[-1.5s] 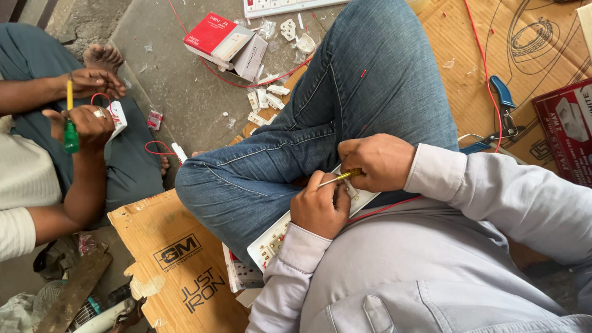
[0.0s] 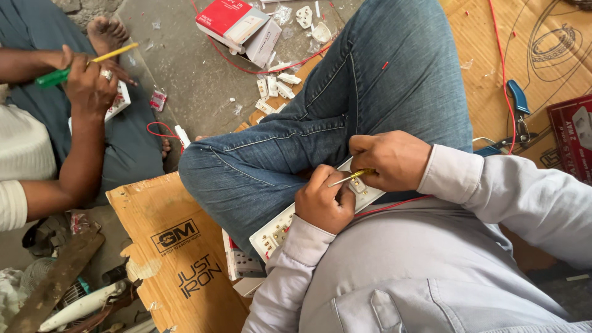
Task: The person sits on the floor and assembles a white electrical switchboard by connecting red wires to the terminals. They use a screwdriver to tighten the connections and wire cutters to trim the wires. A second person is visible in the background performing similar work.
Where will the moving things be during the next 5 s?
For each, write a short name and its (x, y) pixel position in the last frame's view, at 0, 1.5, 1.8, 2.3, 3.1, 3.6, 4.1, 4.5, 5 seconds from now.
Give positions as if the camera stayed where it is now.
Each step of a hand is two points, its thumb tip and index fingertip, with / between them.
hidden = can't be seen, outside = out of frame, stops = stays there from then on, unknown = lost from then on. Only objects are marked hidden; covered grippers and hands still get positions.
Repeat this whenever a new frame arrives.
white switchboard panel: (314, 212) (274, 245) (264, 276) (268, 288) (260, 291) (262, 285) stops
yellow-handled screwdriver: (357, 174) (333, 175) (319, 216) (325, 222) (335, 233) (296, 227) (298, 225) (295, 227) (294, 229)
left hand: (344, 186)/(348, 178) (274, 207)/(260, 192) (247, 229)/(239, 222) (262, 239)/(249, 234) (280, 242)/(237, 219) (277, 241)/(263, 226) stops
right hand: (363, 177)/(357, 172) (343, 181)/(335, 171) (323, 223)/(309, 213) (364, 195)/(355, 177) (340, 236)/(330, 222) (307, 231)/(298, 227) (306, 230)/(298, 225) (307, 234)/(296, 226) (305, 236)/(293, 228)

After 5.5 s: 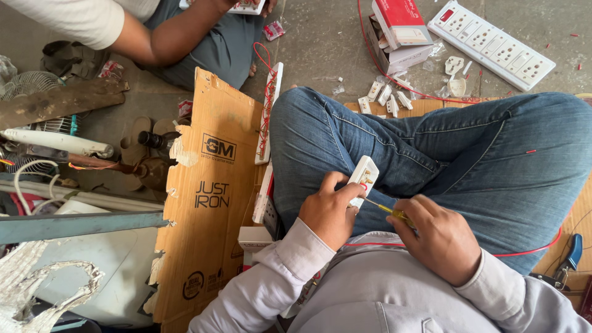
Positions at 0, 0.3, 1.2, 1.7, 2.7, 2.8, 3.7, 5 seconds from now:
white switchboard panel: (332, 235) (332, 234) (332, 235) (342, 230) (454, 206) (454, 206) (432, 195) (413, 228)
yellow-handled screwdriver: (393, 214) (393, 214) (389, 212) (410, 214) (530, 193) (537, 173) (491, 240) (571, 207)
long red wire: (556, 239) (556, 239) (556, 239) (556, 239) (499, 161) (505, 148) (565, 299) (565, 299)
left hand: (354, 212)/(361, 193) (353, 210)/(361, 194) (357, 206)/(359, 168) (359, 215)/(355, 168) (426, 102)/(421, 108) (421, 113)/(415, 114) (388, 204)/(383, 195) (413, 226)/(415, 201)
right hand: (391, 222)/(398, 208) (389, 221)/(397, 209) (386, 218)/(389, 213) (412, 221)/(408, 219) (503, 194)/(506, 189) (518, 174)/(525, 168) (486, 243)/(472, 218) (528, 198)/(525, 189)

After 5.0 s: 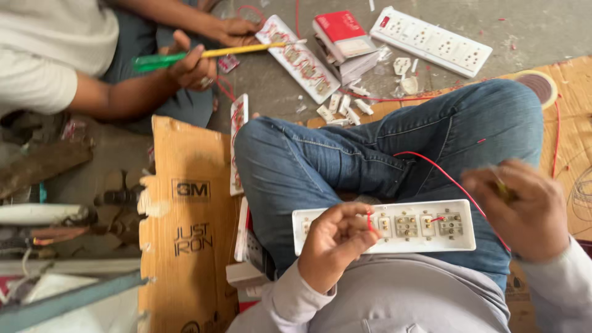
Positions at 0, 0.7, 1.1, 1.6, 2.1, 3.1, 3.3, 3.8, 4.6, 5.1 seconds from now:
yellow-handled screwdriver: (501, 188) (417, 234) (426, 239) (420, 241) (438, 233) (444, 237) (444, 236) (449, 235) (451, 254) (458, 252)
short red wire piece: (370, 223) (388, 240) (396, 251) (404, 242) (412, 234) (422, 229) (423, 234) (407, 246) stops
left hand: (373, 237)/(372, 213) (383, 245)/(387, 242) (390, 250)/(393, 249) (400, 260)/(399, 252) (415, 261)/(408, 259) (405, 256)/(400, 257) (404, 256)/(401, 257) (398, 251)/(394, 255) (393, 247)/(395, 240) (382, 250)/(392, 238)
right hand: (465, 188)/(463, 179) (392, 247)/(391, 253) (395, 262)/(401, 264) (396, 272)/(414, 269) (410, 240)/(415, 246) (408, 245)/(417, 250) (413, 246)/(412, 251) (419, 246)/(416, 246) (414, 254)/(411, 244) (419, 260)/(410, 253)

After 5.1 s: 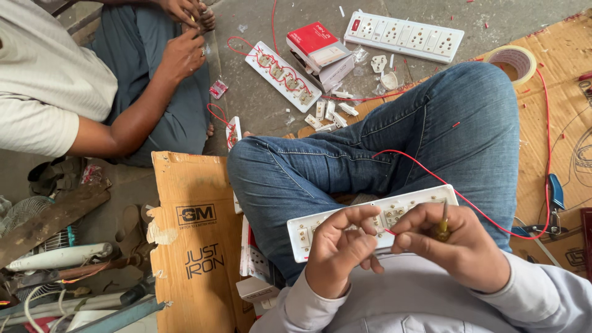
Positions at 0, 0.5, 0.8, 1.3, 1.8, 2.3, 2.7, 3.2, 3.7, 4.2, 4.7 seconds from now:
yellow-handled screwdriver: (442, 228) (439, 233) (429, 221) (422, 210) (449, 208) (408, 220) (406, 221) (405, 217) (399, 214) (395, 219) (395, 221)
short red wire piece: (389, 232) (387, 237) (385, 227) (389, 211) (415, 205) (389, 213) hidden hidden hidden hidden hidden
left hand: (366, 235)/(375, 223) (375, 232)/(381, 234) (376, 224)/(378, 223) (362, 220)/(362, 212) (369, 219)/(372, 211) (374, 216)/(378, 209) (383, 216)/(376, 211) (373, 217)/(379, 210) (372, 217)/(380, 208) (370, 221)/(379, 211) (368, 219)/(381, 214)
right hand: (404, 242)/(396, 235) (403, 246)/(394, 241) (397, 230)/(389, 215) (402, 213)/(404, 204) (425, 209)/(423, 200) (406, 225)/(398, 216) (405, 226)/(399, 219) (404, 222)/(398, 214) (399, 219)/(395, 210) (401, 223)/(397, 217) (396, 224)/(395, 218)

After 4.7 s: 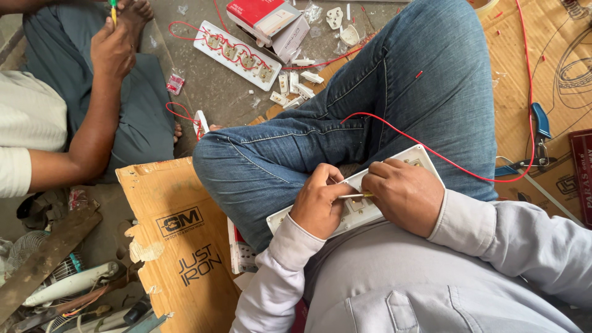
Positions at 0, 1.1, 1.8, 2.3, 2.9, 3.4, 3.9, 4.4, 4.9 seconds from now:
white switchboard panel: (355, 199) (287, 209) (283, 204) (288, 206) (290, 203) (291, 203) stops
yellow-handled screwdriver: (368, 194) (334, 205) (315, 208) (320, 210) (319, 210) (330, 210) stops
short red wire piece: hidden (276, 191) (282, 190) (292, 192) (293, 190) (294, 191) stops
left hand: (342, 198)/(353, 191) (290, 208)/(272, 192) (289, 210)/(278, 198) (294, 213)/(285, 200) (294, 212)/(285, 198) (295, 211)/(286, 196) (298, 212)/(290, 194) stops
right hand: (370, 198)/(368, 192) (342, 214)/(329, 199) (327, 220)/(316, 207) (324, 224)/(327, 214) (334, 222)/(321, 212) (335, 223)/(336, 208) (334, 224)/(339, 216) (330, 227)/(330, 215) (332, 227)/(335, 217)

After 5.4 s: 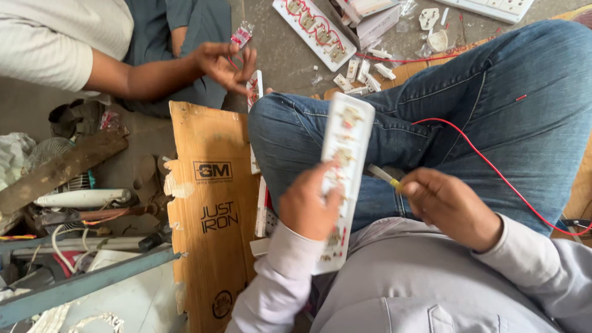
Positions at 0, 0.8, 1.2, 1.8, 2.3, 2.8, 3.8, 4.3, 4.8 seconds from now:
white switchboard panel: (339, 183) (411, 204) (418, 203) (424, 202) stops
yellow-handled screwdriver: (398, 185) (439, 161) (396, 222) (404, 220) (411, 215) (411, 223) (407, 225) (409, 225) (412, 224)
short red wire piece: (389, 187) (431, 209) hidden hidden hidden hidden hidden hidden hidden
left hand: (335, 185)/(331, 161) (369, 229)/(368, 209) (375, 232)/(370, 217) (383, 217)/(382, 213) (389, 213)/(392, 207) (384, 217)/(386, 209) (387, 217)/(381, 213) (390, 218)/(382, 213) (382, 220)/(390, 182)
right hand: (407, 192)/(401, 201) (431, 174)/(425, 167) (396, 224)/(389, 215) (398, 222)/(393, 213) (402, 213)/(396, 209) (399, 216)/(399, 213) (396, 218)/(395, 210) (396, 218)/(395, 211) (401, 218)/(395, 202)

